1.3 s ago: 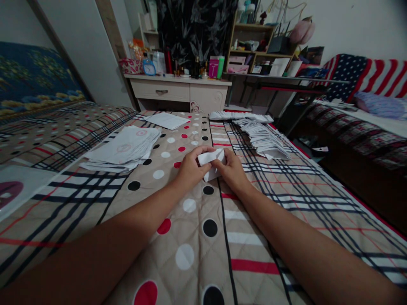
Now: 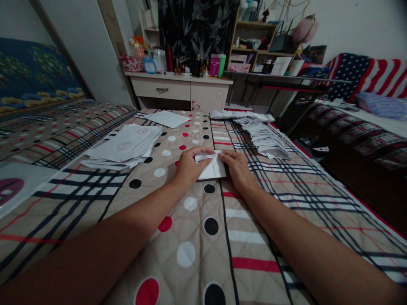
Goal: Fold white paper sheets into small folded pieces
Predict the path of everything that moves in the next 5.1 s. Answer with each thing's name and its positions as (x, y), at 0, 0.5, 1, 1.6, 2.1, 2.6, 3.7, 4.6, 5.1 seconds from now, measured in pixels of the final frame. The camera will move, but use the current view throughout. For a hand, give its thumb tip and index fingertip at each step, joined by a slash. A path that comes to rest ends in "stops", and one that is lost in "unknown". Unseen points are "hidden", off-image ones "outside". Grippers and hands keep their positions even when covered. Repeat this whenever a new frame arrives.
folded white paper boat: (212, 166) (213, 167) (217, 180) (207, 167) (202, 171) stops
left hand: (211, 159)/(213, 153) (210, 161)/(216, 157) (222, 170)/(213, 158) (205, 152)/(204, 160) (211, 160)/(205, 155) (210, 159)/(204, 147) (210, 162)/(208, 149) (192, 166)/(197, 166) (192, 169)/(200, 165)
right hand: (218, 155)/(216, 159) (220, 151)/(222, 162) (213, 153)/(222, 167) (212, 159)/(211, 156) (210, 164)/(213, 158) (209, 165)/(214, 161) (208, 165)/(216, 165) (214, 169)/(209, 168) (217, 173)/(207, 175)

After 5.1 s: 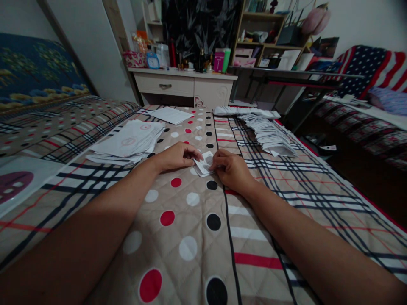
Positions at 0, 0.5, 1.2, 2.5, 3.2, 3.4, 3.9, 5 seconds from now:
folded white paper boat: (203, 165) (204, 165) (202, 162) (208, 154) (210, 156) (210, 154) (208, 161) (209, 156)
left hand: (195, 166)/(202, 162) (199, 168)/(200, 169) (204, 168)/(199, 156) (205, 154)/(203, 155) (202, 154)/(208, 156) (203, 151)/(206, 151) (194, 158)/(201, 161) (205, 156)/(199, 158)
right hand: (219, 169)/(210, 172) (215, 167)/(207, 171) (210, 171)/(206, 176) (222, 152)/(221, 147) (218, 158)/(216, 159) (220, 155)/(220, 155) (225, 161)/(220, 163) (216, 157)/(219, 161)

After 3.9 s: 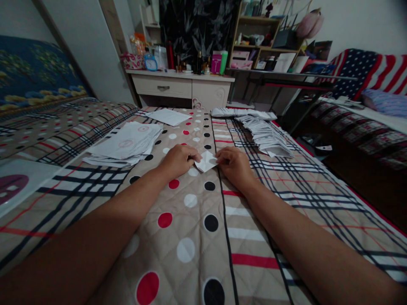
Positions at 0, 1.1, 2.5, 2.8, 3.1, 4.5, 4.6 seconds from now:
folded white paper boat: (206, 162) (207, 157) (208, 154) (205, 151) (206, 153) (214, 155) (214, 155)
left hand: (192, 160)/(199, 163) (203, 157)/(197, 160) (210, 159)/(208, 159) (205, 154)/(204, 154) (209, 157)/(205, 159) (212, 150)/(206, 169) (212, 147)/(204, 169)
right hand: (222, 162)/(218, 164) (214, 158)/(217, 162) (211, 153)/(214, 158) (211, 154)/(215, 164) (212, 153)/(217, 166) (217, 148)/(220, 158) (217, 149)/(220, 159)

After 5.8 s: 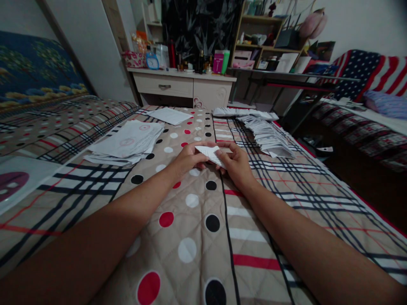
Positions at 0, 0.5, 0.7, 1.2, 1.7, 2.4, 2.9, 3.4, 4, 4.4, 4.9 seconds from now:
folded white paper boat: (211, 153) (211, 153) (211, 153) (207, 166) (218, 157) (208, 154) (213, 155) (209, 157) (210, 160) (211, 158) (218, 157)
left hand: (213, 159)/(216, 145) (212, 159)/(216, 144) (211, 156)/(215, 146) (208, 164)/(205, 163) (222, 174)/(222, 159) (216, 156)/(209, 143) (218, 165)/(212, 150) (219, 155)/(211, 157) (208, 147)/(208, 158) (208, 146)/(210, 153) (208, 161)/(223, 156)
right hand: (215, 150)/(216, 146) (217, 148)/(218, 146) (214, 150)/(216, 147) (207, 157)/(210, 168) (219, 155)/(221, 165) (212, 150)/(214, 161) (218, 150)/(220, 155) (210, 157)/(215, 165) (212, 153)/(219, 164) (215, 150)/(222, 163) (220, 149)/(229, 160)

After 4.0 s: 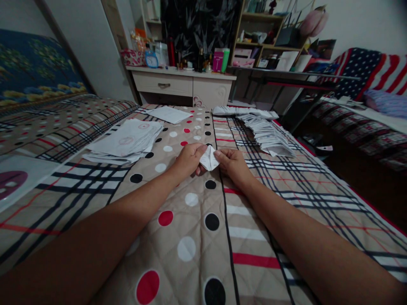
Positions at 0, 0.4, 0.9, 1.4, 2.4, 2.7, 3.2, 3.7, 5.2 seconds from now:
folded white paper boat: (209, 158) (211, 157) (218, 156) (209, 156) (210, 162) (208, 166) (213, 159) (208, 155) (212, 156)
left hand: (208, 146)/(208, 157) (207, 145)/(210, 152) (208, 160)/(222, 154) (208, 150)/(207, 158) (194, 151)/(203, 153) (195, 157)/(201, 163) (208, 163)/(208, 160) (201, 158)/(199, 161) (212, 159)/(208, 155)
right hand: (212, 152)/(219, 163) (215, 148)/(222, 161) (219, 147)/(228, 159) (215, 150)/(213, 150) (224, 149)/(222, 152) (215, 157)/(217, 158) (226, 148)/(229, 150) (215, 163)/(218, 161) (214, 158)/(223, 154)

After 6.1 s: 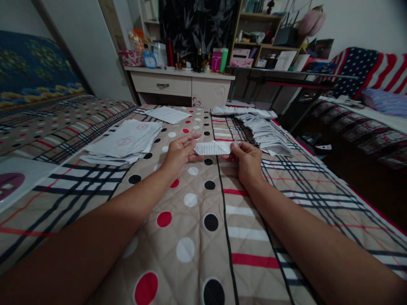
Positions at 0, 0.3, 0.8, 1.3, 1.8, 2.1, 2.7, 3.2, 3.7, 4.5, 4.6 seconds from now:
folded white paper boat: (212, 148) (206, 144) (204, 150) (206, 150) (229, 156) (274, 153) (277, 150) stops
white paper sheet with red stamps: (127, 137) (127, 137) (127, 137) (127, 137) (127, 137) (127, 137) (127, 137) (127, 137) (135, 134) stops
left hand: (200, 139)/(200, 135) (209, 151)/(201, 143) (198, 132)/(203, 149) (205, 153)/(208, 144) (214, 159)/(215, 151) (215, 161)/(217, 156) (213, 161)/(217, 158) (181, 139)/(186, 137) (145, 150)/(140, 140) (139, 145)/(134, 144) (141, 141)/(135, 141)
right hand: (230, 141)/(233, 151) (216, 150)/(225, 150) (215, 155)/(215, 157) (217, 152)/(215, 149) (242, 155)/(242, 155) (286, 154)/(285, 153) (272, 154)/(280, 157) (216, 166)/(214, 166) stops

